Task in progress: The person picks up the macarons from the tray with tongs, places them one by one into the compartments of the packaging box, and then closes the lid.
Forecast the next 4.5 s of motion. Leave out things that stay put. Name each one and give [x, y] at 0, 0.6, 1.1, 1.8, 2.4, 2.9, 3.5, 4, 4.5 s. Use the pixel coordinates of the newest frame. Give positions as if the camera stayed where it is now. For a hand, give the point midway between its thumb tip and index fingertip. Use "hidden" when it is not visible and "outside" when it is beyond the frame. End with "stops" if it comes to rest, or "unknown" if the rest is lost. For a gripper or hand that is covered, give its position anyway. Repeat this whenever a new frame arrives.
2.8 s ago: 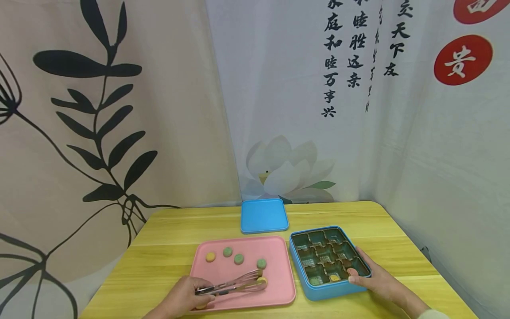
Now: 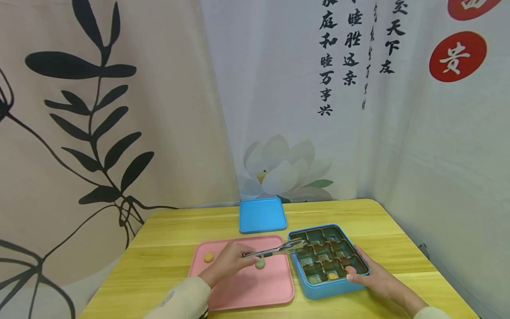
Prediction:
metal tongs: [274, 251] [279, 250] [275, 246] [256, 245] [235, 249] [210, 264] [187, 276] [167, 292] [164, 297]
yellow macaron: [300, 245] [306, 262] stops
left hand: [256, 260] [262, 258] [256, 256] [239, 253] [218, 258] [194, 270] [168, 284] [144, 300] [138, 306]

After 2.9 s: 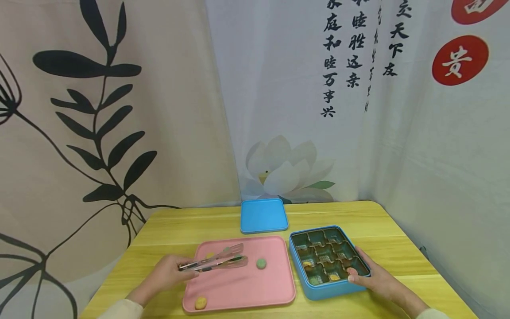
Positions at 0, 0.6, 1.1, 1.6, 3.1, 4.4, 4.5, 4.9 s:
metal tongs: [212, 263] [189, 275] [169, 291] [166, 296] [171, 289] [223, 252] [228, 251] [250, 245]
yellow macaron: [201, 303] [201, 303] [201, 303] [201, 303] [200, 280] [248, 245] [254, 244] [275, 240]
left hand: [195, 269] [170, 283] [146, 298] [140, 304] [148, 301] [203, 263] [208, 261] [229, 255]

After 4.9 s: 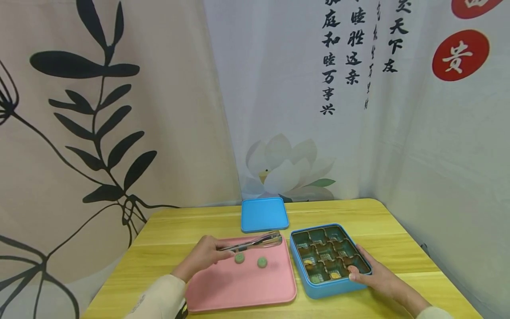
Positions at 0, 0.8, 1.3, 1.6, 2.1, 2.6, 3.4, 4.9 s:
metal tongs: [250, 244] [295, 237] [319, 239] [318, 237] [310, 232] [286, 221] [252, 230] [230, 264]
yellow macaron: [275, 238] [319, 233] [342, 237] [342, 252] stops
left hand: [229, 255] [275, 244] [297, 246] [297, 245] [289, 238] [268, 228] [235, 238] [213, 273]

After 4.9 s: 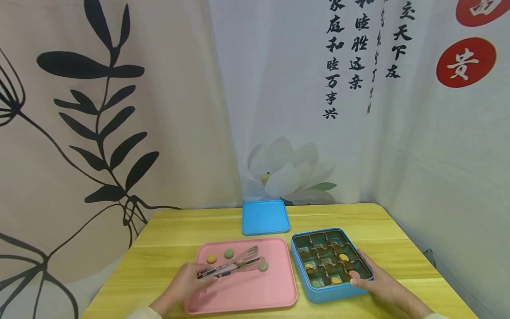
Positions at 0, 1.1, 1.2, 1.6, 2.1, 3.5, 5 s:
metal tongs: [230, 267] [234, 272] [234, 272] [234, 271] [235, 268] [275, 241] [266, 238]
green macaron: [263, 266] [263, 266] [263, 266] [261, 263] [262, 258] [299, 233] [304, 249]
left hand: [214, 276] [218, 283] [218, 283] [217, 282] [218, 278] [258, 248] [250, 247]

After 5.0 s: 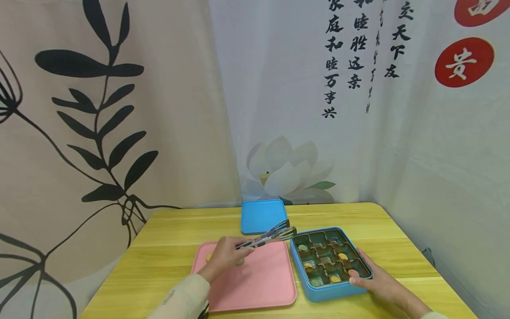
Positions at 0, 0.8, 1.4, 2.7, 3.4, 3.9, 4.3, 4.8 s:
metal tongs: [265, 237] [242, 242] [227, 245] [209, 266] stops
left hand: [249, 247] [227, 249] [211, 254] [192, 277] stops

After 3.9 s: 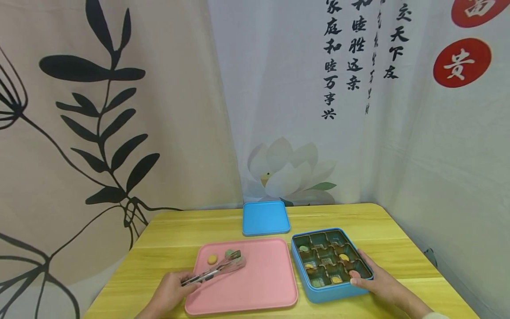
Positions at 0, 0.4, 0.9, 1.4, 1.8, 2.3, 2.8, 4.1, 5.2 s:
metal tongs: [213, 271] [213, 272] [213, 270] [220, 263] [234, 255] [255, 247] [279, 241] [296, 239] [288, 234]
green macaron: [240, 261] [240, 260] [239, 257] [246, 249] [260, 244] [280, 237] [302, 231] [318, 245] [318, 245]
left hand: [195, 282] [196, 283] [195, 282] [203, 275] [217, 267] [238, 257] [261, 249] [279, 247] [270, 246]

